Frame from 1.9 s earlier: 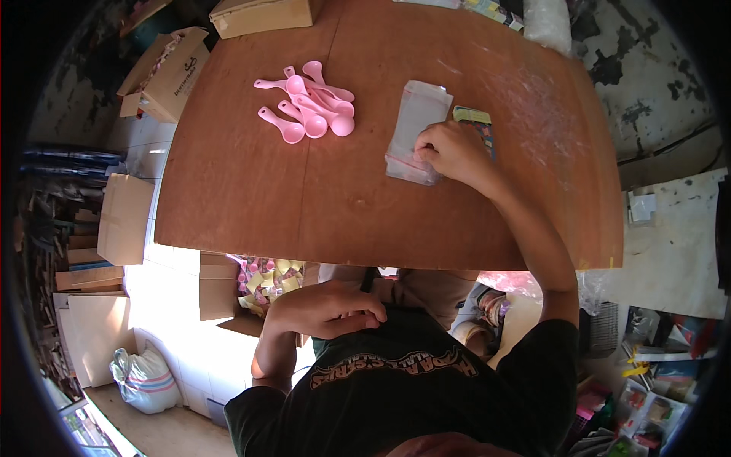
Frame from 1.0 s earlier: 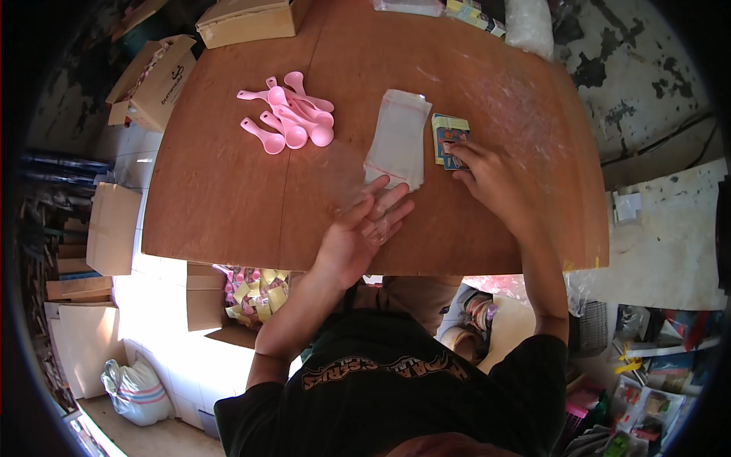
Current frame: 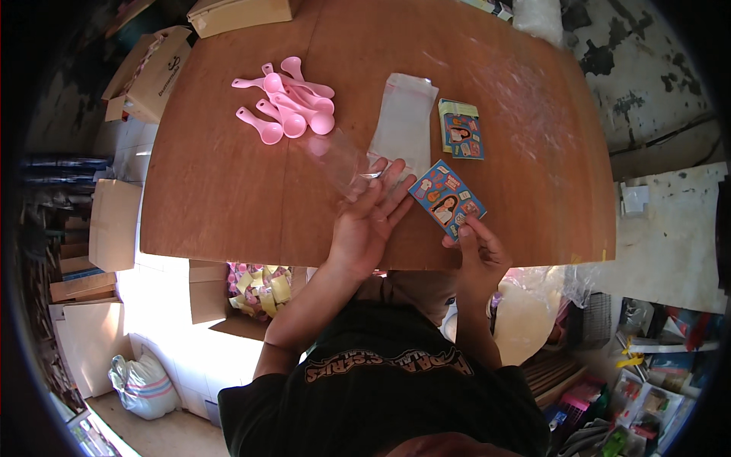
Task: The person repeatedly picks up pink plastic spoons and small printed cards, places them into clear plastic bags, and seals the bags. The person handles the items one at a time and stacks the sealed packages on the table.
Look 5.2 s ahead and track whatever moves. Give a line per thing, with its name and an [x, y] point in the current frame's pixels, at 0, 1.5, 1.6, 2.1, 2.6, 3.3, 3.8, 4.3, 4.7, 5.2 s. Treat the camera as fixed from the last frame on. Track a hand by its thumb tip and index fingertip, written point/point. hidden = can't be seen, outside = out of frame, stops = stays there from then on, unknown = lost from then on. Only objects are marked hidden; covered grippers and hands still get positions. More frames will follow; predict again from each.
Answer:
clear plastic bag: [352, 171] [367, 189] [368, 189] [388, 203] [386, 206] [383, 218] [378, 216] [376, 222] [375, 223] [358, 230]
blue printed card with yellow back: [448, 200] [403, 211] [399, 215] [393, 207] [386, 203] [391, 224] [377, 216] [370, 211] [366, 208] [338, 200]
left hand: [376, 180]/[384, 162] [384, 184]/[397, 161] [385, 184]/[392, 155] [406, 208]/[408, 173] [408, 219]/[413, 185] [386, 209]/[403, 177] [381, 206]/[393, 175] [388, 217]/[401, 184] [383, 214]/[398, 185] [354, 207]/[372, 179]
right hand: [464, 229]/[464, 215] [421, 243]/[424, 226] [423, 246]/[431, 222] [424, 237]/[439, 214] [415, 241]/[427, 223] [412, 242]/[412, 223] [405, 250]/[402, 236] [402, 247]/[406, 237] [400, 249]/[410, 238] [387, 259]/[388, 256]

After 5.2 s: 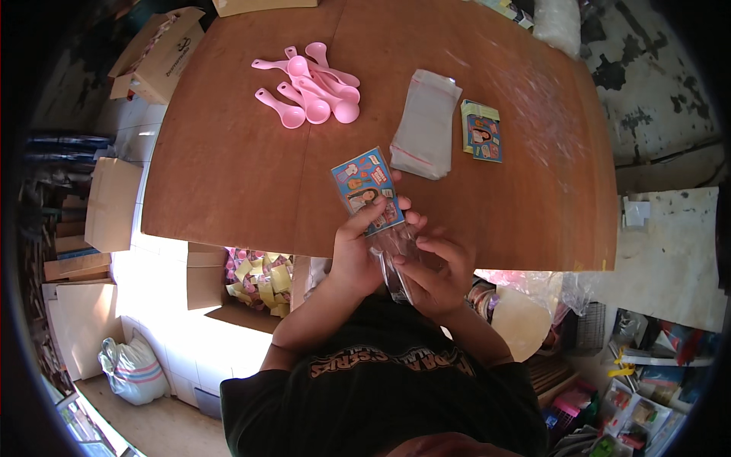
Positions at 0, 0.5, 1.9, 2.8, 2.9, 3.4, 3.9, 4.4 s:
clear plastic bag: [380, 223] [306, 213] [320, 173] [343, 182] [343, 182] [378, 187] [489, 87] [440, 140]
blue printed card with yellow back: [368, 191] [276, 192] [282, 158] [307, 160] [308, 160] [342, 168] [472, 99] hidden
pink plastic spoon: [332, 83] [327, 83] [414, 211] [376, 198] [377, 198] [381, 180] [487, 91] [434, 144]
left hand: [379, 199]/[397, 173] [280, 191]/[290, 168] [282, 146]/[300, 131] [318, 153]/[337, 141] [317, 152]/[338, 142] [354, 157]/[369, 149] [369, 166]/[384, 146] [394, 188]/[363, 133]
right hand: [406, 254]/[410, 251] [338, 78]/[335, 72] [422, 212]/[405, 182] [416, 222]/[404, 149] [418, 224]/[405, 149] [422, 201]/[408, 178] [522, 61]/[516, 49] [481, 125]/[470, 113]

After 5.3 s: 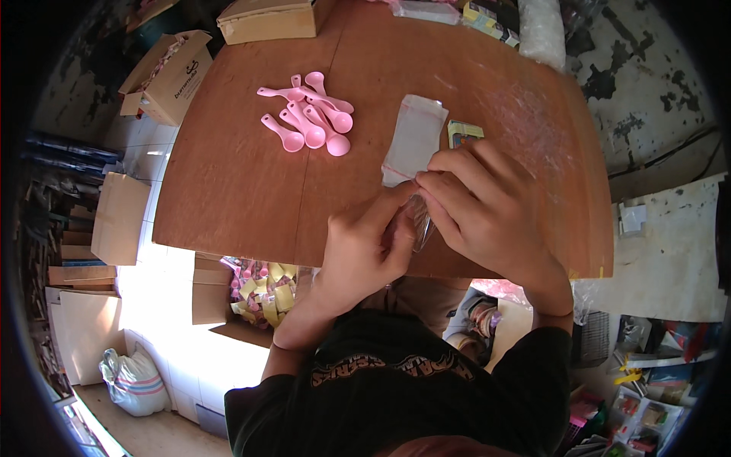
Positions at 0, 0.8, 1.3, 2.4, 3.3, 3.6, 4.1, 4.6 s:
clear plastic bag: [413, 219] [405, 220] [412, 217] [409, 215] [410, 225] [404, 241] [398, 246] [377, 287]
blue printed card with yellow back: hidden [401, 247] [397, 241] [408, 230] [409, 240] [402, 253] [397, 257] [372, 293]
pink plastic spoon: hidden [401, 225] hidden [414, 208] [411, 206] [407, 214] [404, 219] [380, 277]
left hand: [401, 210]/[410, 185] [384, 213]/[380, 183] [400, 197]/[398, 187] [419, 227]/[420, 178] [393, 193]/[399, 184] [382, 200]/[394, 190] [368, 206]/[389, 205] [361, 291]/[366, 268]
right hand: [437, 196]/[438, 184] [548, 109]/[543, 107] [437, 228]/[437, 182] [434, 202]/[437, 190] [432, 196]/[427, 185] [436, 206]/[429, 199] [440, 221]/[425, 217] [422, 274]/[421, 255]

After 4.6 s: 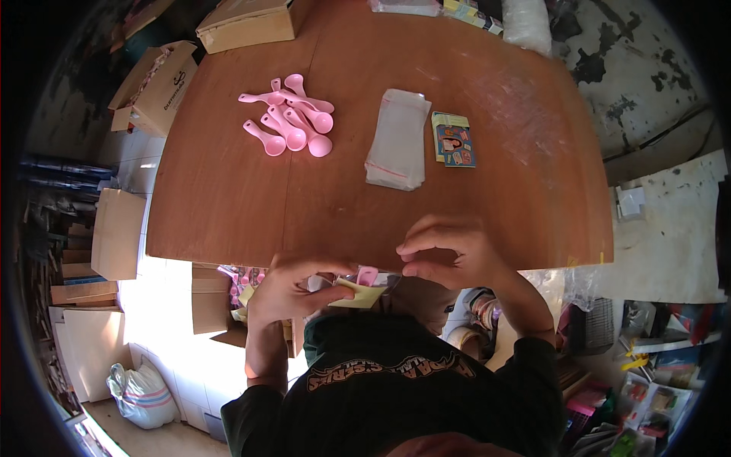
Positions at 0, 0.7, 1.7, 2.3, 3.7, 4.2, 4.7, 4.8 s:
left hand: [348, 293]/[351, 269] [278, 324]/[270, 319] [283, 317]/[282, 312] [287, 315]/[287, 315] [289, 322]/[285, 327] [289, 322]/[288, 324] [286, 319]/[288, 317] [287, 319]/[289, 318]
right hand: [409, 272]/[406, 252] [403, 73]/[407, 53] [491, 87]/[495, 77] [484, 107]/[489, 90] [561, 75]/[556, 64] [539, 90]/[535, 85] [553, 106]/[559, 101] [559, 84]/[560, 81]

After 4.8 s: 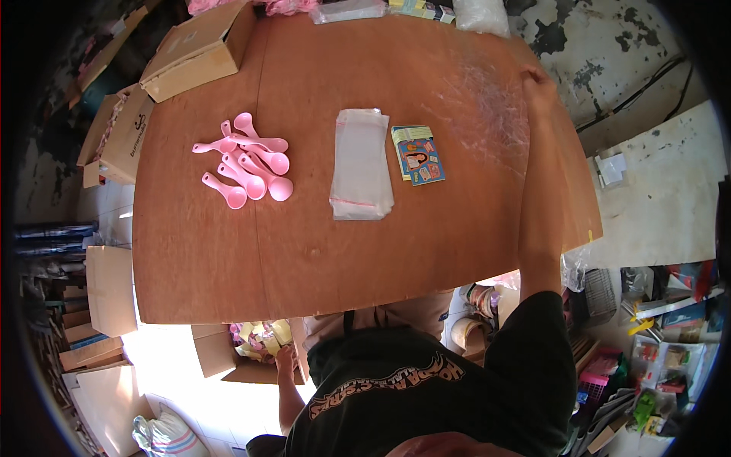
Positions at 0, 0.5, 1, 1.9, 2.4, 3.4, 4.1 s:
left hand: [290, 347]/[292, 345] [286, 338]/[283, 334] [289, 334]/[289, 331] [290, 337]/[290, 335] [289, 343]/[289, 345] [288, 345]/[287, 342] [269, 340]/[267, 335]
right hand: [523, 70]/[523, 66] [520, 90]/[525, 87] [518, 73]/[516, 67] [508, 79]/[511, 79] [548, 64]/[527, 83] [554, 135]/[553, 133] [528, 97]/[513, 89]

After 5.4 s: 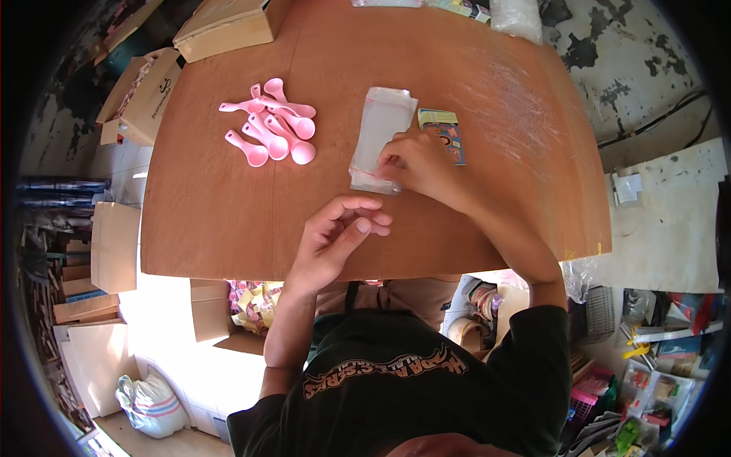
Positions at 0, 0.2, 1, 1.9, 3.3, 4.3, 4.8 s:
clear plastic bag: [382, 139] [383, 139] [372, 207] [361, 193] [382, 211] [361, 225] [333, 238]
blue printed card with yellow back: [448, 143] [448, 143] [441, 138] [421, 204] [390, 212] [365, 229] [314, 218]
left hand: [367, 223]/[378, 204] [351, 207]/[362, 189] [371, 202]/[382, 180] [360, 180]/[358, 155] [420, 233]/[417, 195] [373, 219]/[371, 179] [328, 220]/[343, 193]
right hand: [384, 174]/[389, 166] [391, 162]/[391, 159] [457, 161]/[450, 150] [437, 242]/[438, 228] [416, 236]/[428, 211] [390, 252]/[388, 247] [374, 263]/[370, 257]

